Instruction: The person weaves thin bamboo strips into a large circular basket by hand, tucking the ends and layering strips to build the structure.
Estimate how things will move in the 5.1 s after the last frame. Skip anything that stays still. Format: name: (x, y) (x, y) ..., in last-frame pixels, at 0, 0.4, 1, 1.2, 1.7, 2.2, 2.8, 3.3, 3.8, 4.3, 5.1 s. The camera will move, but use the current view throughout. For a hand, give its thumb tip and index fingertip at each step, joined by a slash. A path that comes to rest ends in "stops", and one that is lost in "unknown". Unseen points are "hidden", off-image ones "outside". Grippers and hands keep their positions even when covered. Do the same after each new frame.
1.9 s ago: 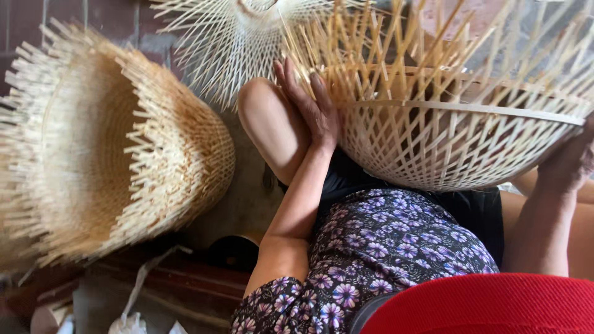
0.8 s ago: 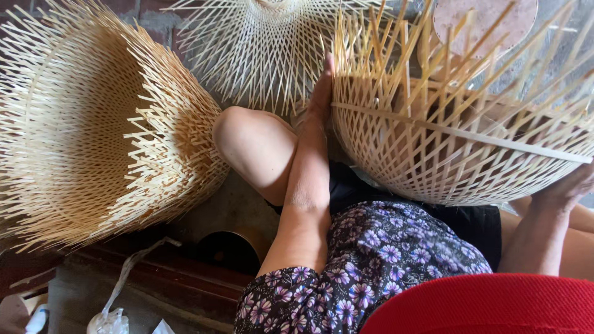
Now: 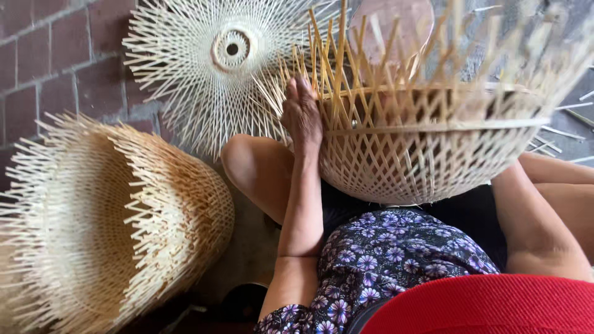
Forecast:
large bowl-shaped woven bamboo basket: (425, 128) (419, 117) (421, 128) (427, 132) (424, 133) (420, 129) (415, 130) (421, 133) (421, 133) (416, 132) (415, 131)
left hand: (299, 79)/(293, 73) (287, 80)/(268, 67) (424, 99)/(416, 69) (430, 95)/(421, 55) (423, 101)/(417, 80) (434, 104)/(426, 97) (426, 99)/(416, 83) (413, 121)/(417, 107) (411, 120)/(417, 111) (412, 112)/(416, 100) (397, 105)/(391, 100)
right hand: (494, 79)/(483, 77) (529, 84)/(519, 84) (470, 93)/(475, 85) (456, 88)/(471, 64) (451, 93)/(480, 74) (456, 93)/(462, 84) (450, 96)/(461, 98) (428, 87)/(433, 76) (405, 107)/(409, 77) (434, 97)/(436, 89) (470, 78)/(471, 63)

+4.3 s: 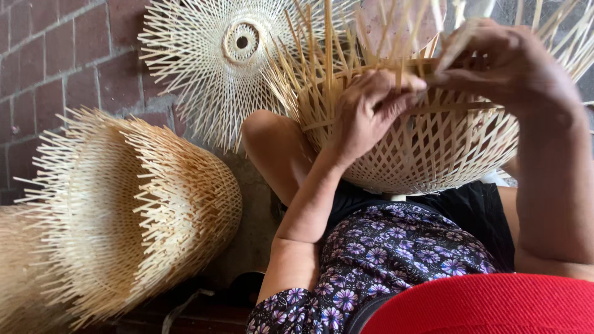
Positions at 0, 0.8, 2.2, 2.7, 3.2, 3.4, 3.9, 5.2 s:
large bowl-shaped woven bamboo basket: (416, 118) (417, 118) (407, 115) (409, 119) (402, 115) (400, 115) (404, 115) (412, 111)
left hand: (413, 98)/(415, 85) (398, 91)/(392, 85) (406, 86)/(396, 75) (399, 112)/(353, 90) (394, 101)/(389, 85) (400, 87)/(390, 71) (380, 101)/(377, 88) (380, 101)/(377, 93)
right hand: (434, 81)/(437, 74) (476, 63)/(476, 47) (432, 71)/(432, 66) (405, 68)/(418, 36) (408, 83)/(402, 62) (416, 81)/(411, 41) (395, 55)/(404, 40) (378, 91)/(387, 66)

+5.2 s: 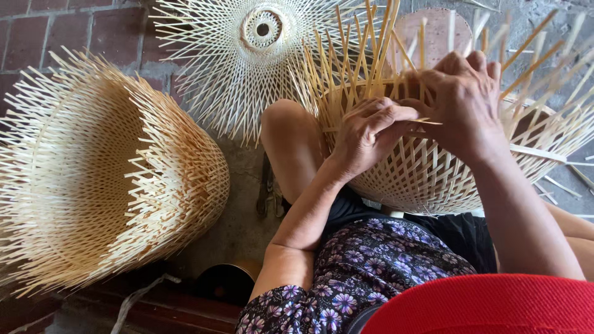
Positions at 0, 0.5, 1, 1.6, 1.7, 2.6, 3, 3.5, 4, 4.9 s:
large bowl-shaped woven bamboo basket: (436, 137) (438, 135) (435, 139) (427, 140) (428, 141) (437, 153) (431, 151) (448, 150) (440, 151) (449, 152)
left hand: (408, 122)/(411, 114) (409, 119)/(404, 106) (379, 128)/(352, 77) (376, 117)/(332, 72) (357, 119)/(312, 75) (319, 102)/(315, 82) (315, 95)/(305, 74) (462, 124)/(455, 89) (459, 142)/(451, 131) (460, 149)/(460, 128)
right hand: (404, 113)/(418, 91) (448, 70)/(448, 61) (557, 138)/outside (556, 135)/(582, 114) (560, 147)/(581, 124) (570, 152)/(559, 131) (541, 140)/(539, 125) (577, 139)/(578, 136) (481, 130)/(483, 111) (522, 148)/(517, 144)

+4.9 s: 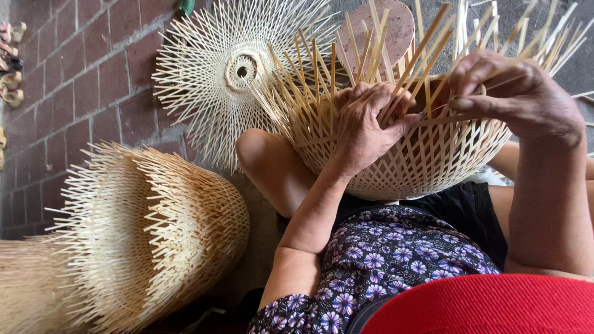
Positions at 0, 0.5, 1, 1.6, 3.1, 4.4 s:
large bowl-shaped woven bamboo basket: (401, 128) (403, 130) (395, 129) (398, 129) (393, 114) (390, 125)
left hand: (415, 121)/(406, 101) (409, 120)/(410, 108) (404, 117)/(393, 97) (395, 120)/(391, 111) (391, 100)/(381, 93) (397, 121)/(371, 84)
right hand: (465, 105)/(461, 102) (412, 93)/(416, 81) (430, 99)/(430, 97) (409, 93)/(410, 80) (411, 74)/(420, 61) (407, 60)/(407, 55)

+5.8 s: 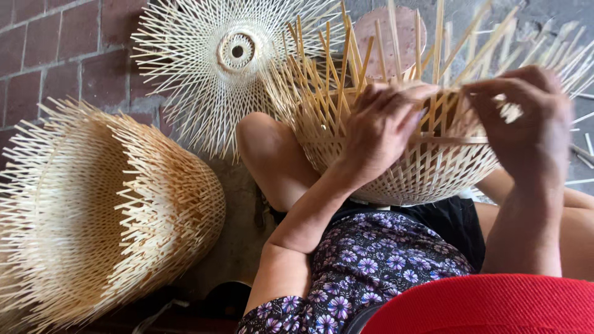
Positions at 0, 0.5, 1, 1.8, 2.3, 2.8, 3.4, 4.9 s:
large bowl-shaped woven bamboo basket: (413, 135) (418, 139) (414, 133) (401, 132) (409, 131) (409, 131) (400, 135) (408, 133)
left hand: (424, 111)/(428, 89) (444, 114)/(449, 104) (412, 93)/(407, 81) (393, 121)/(389, 99) (405, 124)/(398, 109) (401, 122)/(398, 112) (402, 120)/(403, 106) (399, 126)/(401, 119)
right hand: (476, 93)/(481, 84) (445, 108)/(449, 87) (445, 98)/(458, 81) (407, 92)/(419, 91) (456, 89)/(463, 82) (433, 84)/(447, 58) (408, 104)/(420, 98) (400, 103)/(399, 91)

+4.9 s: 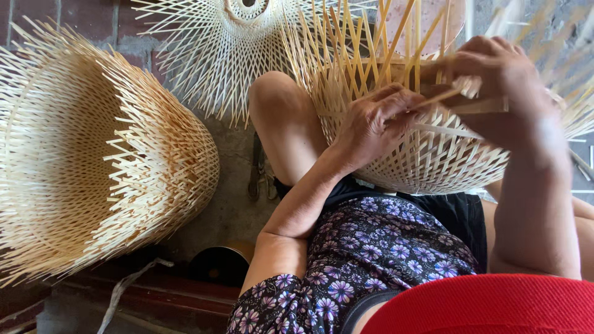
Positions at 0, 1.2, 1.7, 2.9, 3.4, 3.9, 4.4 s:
left hand: (424, 112)/(429, 104) (435, 98)/(428, 73) (424, 84)/(424, 69) (418, 106)/(415, 96) (420, 110)/(416, 95) (419, 102)/(402, 96) (404, 105)/(407, 96)
right hand: (432, 87)/(436, 72) (468, 61)/(478, 40) (459, 68)/(471, 50) (417, 77)/(423, 58) (405, 74)/(416, 56) (442, 71)/(452, 59) (427, 85)/(427, 60)

